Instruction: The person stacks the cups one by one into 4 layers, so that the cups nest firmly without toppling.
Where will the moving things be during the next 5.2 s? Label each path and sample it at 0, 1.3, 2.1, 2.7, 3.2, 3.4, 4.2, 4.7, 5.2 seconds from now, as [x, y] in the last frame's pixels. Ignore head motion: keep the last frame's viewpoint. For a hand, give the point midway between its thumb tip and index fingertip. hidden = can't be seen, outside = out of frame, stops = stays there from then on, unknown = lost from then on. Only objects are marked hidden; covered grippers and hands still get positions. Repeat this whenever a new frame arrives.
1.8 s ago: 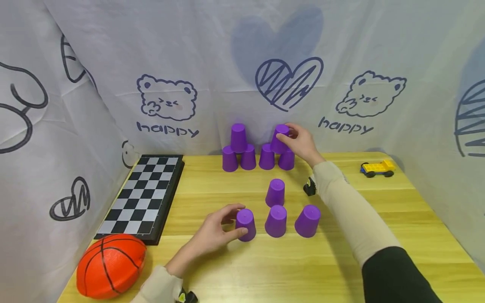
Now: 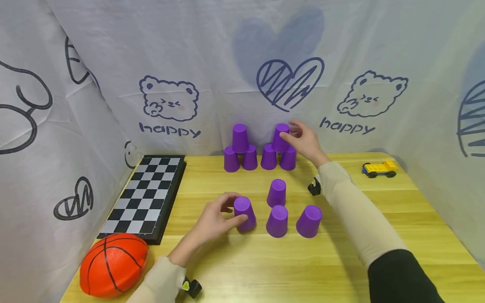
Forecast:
purple plastic cup: [245, 214] [251, 156] [257, 136] stops
left hand: [243, 204] [250, 150] [257, 130] stops
right hand: [282, 129] [300, 169] [315, 188] [321, 196] [312, 207] [311, 209] [308, 210] stops

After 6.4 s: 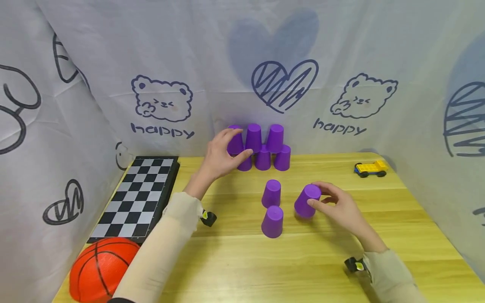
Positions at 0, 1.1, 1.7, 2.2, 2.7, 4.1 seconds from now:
purple plastic cup: [308, 201] [296, 161] [285, 141] [276, 128] [270, 120] [266, 116]
left hand: [245, 142] [263, 198] [270, 215] stops
right hand: [305, 190] [293, 152] [282, 133] [273, 120] [267, 112] [263, 108]

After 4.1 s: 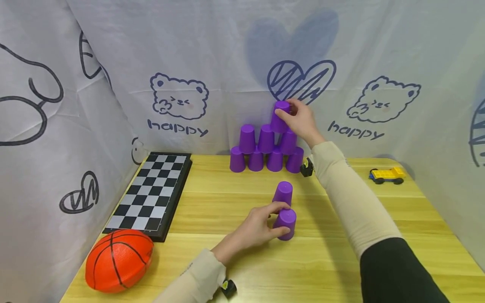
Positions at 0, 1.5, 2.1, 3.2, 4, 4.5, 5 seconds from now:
purple plastic cup: [285, 225] [269, 193] [254, 158] [254, 124] [255, 117] stops
left hand: [285, 216] [269, 186] [254, 151] [253, 118] [254, 111] stops
right hand: [278, 109] [289, 118] [290, 148] [281, 184] stops

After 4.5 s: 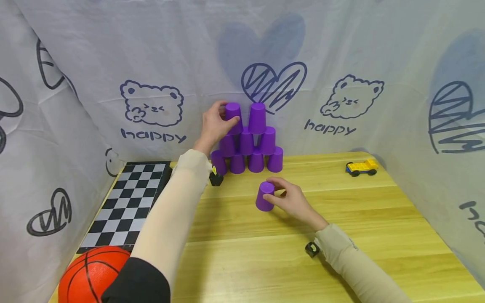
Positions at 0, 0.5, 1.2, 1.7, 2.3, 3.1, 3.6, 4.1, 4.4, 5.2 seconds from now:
purple plastic cup: [265, 196] [266, 196] [265, 196] [265, 196] [265, 196] [262, 162] [257, 122] [253, 101] [251, 97] [247, 89]
left hand: [232, 113] [233, 113] [229, 113] [213, 140] [216, 153] stops
right hand: [263, 186] [263, 186] [263, 186] [262, 186] [263, 187] [262, 154] [254, 113] [250, 94] [248, 89] [243, 80]

